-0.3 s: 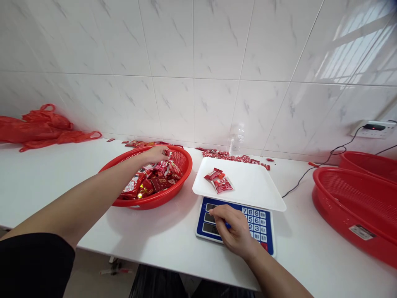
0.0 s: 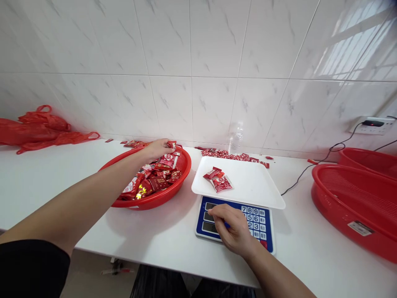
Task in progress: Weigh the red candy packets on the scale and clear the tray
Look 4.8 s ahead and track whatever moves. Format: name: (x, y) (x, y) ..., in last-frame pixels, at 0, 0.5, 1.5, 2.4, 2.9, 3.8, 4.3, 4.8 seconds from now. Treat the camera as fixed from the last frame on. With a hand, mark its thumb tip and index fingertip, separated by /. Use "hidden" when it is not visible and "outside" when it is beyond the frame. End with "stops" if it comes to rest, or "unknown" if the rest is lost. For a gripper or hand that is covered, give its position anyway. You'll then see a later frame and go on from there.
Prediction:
red and white patterned candy packet: (221, 184) (221, 184) (221, 184) (221, 184) (221, 184) (225, 176) (221, 175) (225, 169)
red and white patterned candy packet: (171, 144) (204, 184) hidden (216, 178) (216, 178) (216, 178) (216, 178) (212, 175)
left hand: (180, 152)/(179, 149) (212, 174)/(212, 171) (231, 193)/(229, 170) (215, 172)/(219, 165) (199, 198)/(202, 188) (192, 190)/(194, 180) stops
right hand: (219, 217)/(208, 216) (219, 216)/(209, 215) (218, 216)/(210, 215) (196, 256)/(188, 253) (195, 252)/(188, 247) (230, 181)/(227, 173) (221, 176)/(220, 166) (205, 184)/(204, 171)

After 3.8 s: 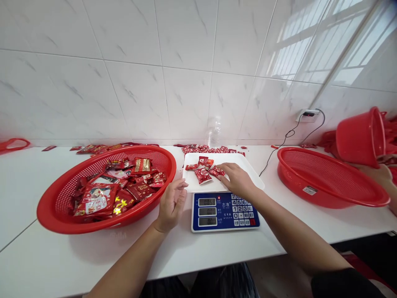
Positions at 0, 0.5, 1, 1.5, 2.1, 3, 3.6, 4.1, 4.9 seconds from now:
red and white patterned candy packet: (216, 171) (212, 171) (214, 165) (217, 158) hidden hidden hidden hidden hidden
red and white patterned candy packet: (203, 175) (203, 175) (198, 173) (217, 158) hidden hidden hidden hidden hidden
bunch of small red candy packets: (201, 164) (201, 164) (201, 164) (201, 164) (201, 164) (192, 169) (200, 166) (239, 141) hidden
right hand: (219, 175)/(214, 168) (210, 172)/(206, 163) (195, 183)/(191, 170) (211, 163)/(211, 155) (298, 159)/(304, 154) (189, 164)/(193, 156) (199, 171)/(201, 165) (235, 145)/(238, 143) (285, 155)/(292, 150)

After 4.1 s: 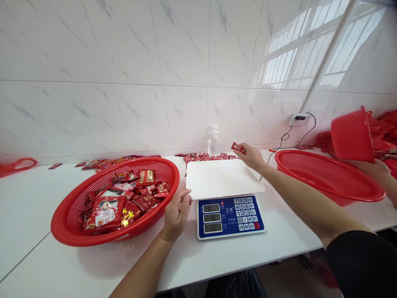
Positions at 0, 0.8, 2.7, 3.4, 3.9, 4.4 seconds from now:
left hand: (187, 199)/(191, 193) (188, 199)/(192, 194) (165, 200)/(170, 195) (177, 169)/(175, 171) (164, 205)/(167, 188) (170, 196)/(166, 198)
right hand: (235, 151)/(237, 150) (283, 158)/(289, 153) (230, 193)/(232, 179) (230, 193)/(230, 180) (229, 193)/(227, 181) (228, 194)/(226, 183)

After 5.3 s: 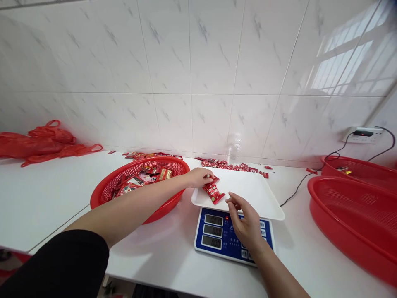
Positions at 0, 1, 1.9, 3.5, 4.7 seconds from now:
dark red candy packet: (212, 180) (204, 186) stops
red and gold candy packets: hidden hidden hidden (175, 167) (214, 186)
left hand: (212, 181)/(214, 180) (210, 176)/(213, 167) unknown

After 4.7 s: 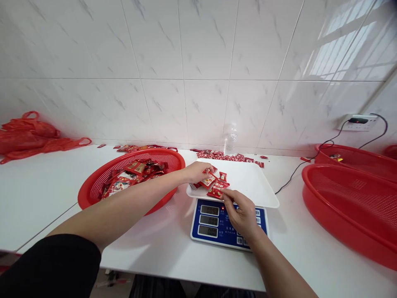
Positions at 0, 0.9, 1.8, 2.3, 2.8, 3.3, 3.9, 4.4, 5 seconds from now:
red candy packet with white lettering: (218, 190) (218, 189) (219, 188) (219, 188) (219, 188) (219, 188) (222, 183) (219, 181) (217, 182)
small orange-red candy packet: hidden hidden (182, 184) (162, 188) (160, 189) (160, 189) (163, 190) (165, 195) (188, 190)
left hand: (209, 176)/(213, 175) (207, 170)/(209, 168) (190, 188)/(189, 175) (184, 191)/(182, 179) (183, 189)/(181, 176) (184, 189)/(183, 176) (186, 189)/(184, 175) (189, 194)/(188, 179) (192, 197)/(179, 176)
right hand: (226, 198)/(219, 192) (221, 195)/(218, 187) (225, 194)/(220, 187) (207, 188)/(205, 179) (194, 190)/(193, 184) (221, 192)/(220, 180) (227, 180)/(224, 173) (213, 183)/(209, 178) (203, 191)/(202, 192)

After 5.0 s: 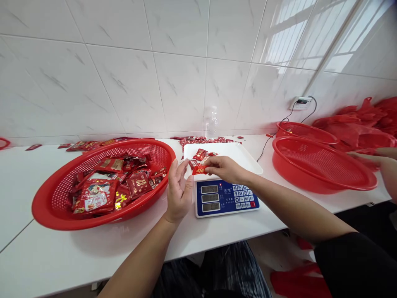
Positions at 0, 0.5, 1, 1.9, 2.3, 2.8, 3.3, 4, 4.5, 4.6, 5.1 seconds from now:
red candy packet with white lettering: (215, 161) (214, 162) (214, 162) (214, 162) (209, 159) (203, 156) (198, 153) (245, 126) hidden hidden hidden
dark red candy packet: (193, 165) (193, 165) (193, 165) (193, 165) (193, 165) (193, 165) (193, 165) (193, 165) (193, 165) (193, 165) (190, 156)
small orange-red candy packet: (200, 169) (209, 170) (209, 170) (209, 170) (209, 170) (209, 170) (209, 170) (209, 170) (209, 170) (209, 170) (208, 164)
red and gold candy packets: (202, 156) (202, 156) (202, 156) (202, 156) (202, 156) (198, 152) (198, 153) (245, 126) hidden hidden hidden
left hand: (194, 180)/(179, 161) (189, 176)/(178, 159) (189, 176)/(181, 160) (188, 175)/(182, 161) (187, 175)/(181, 161) (187, 174)/(181, 161) stops
right hand: (203, 173)/(201, 174) (217, 165)/(212, 165) (224, 166)/(217, 166) (220, 173)/(210, 177) (206, 164)/(203, 154) (189, 171)/(189, 157) (195, 161)/(196, 147) (240, 130)/(245, 122) (287, 145)/(295, 143) (280, 144)/(286, 140) (190, 168)/(187, 154)

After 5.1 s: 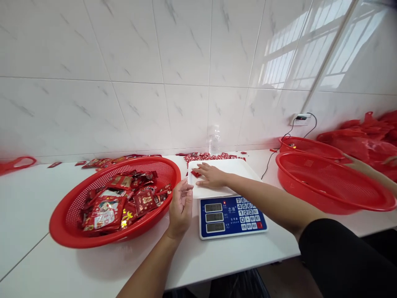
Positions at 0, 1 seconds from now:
dark red candy packet: (196, 173) (212, 173)
right hand: (196, 185)/(193, 170) (208, 178)/(210, 169)

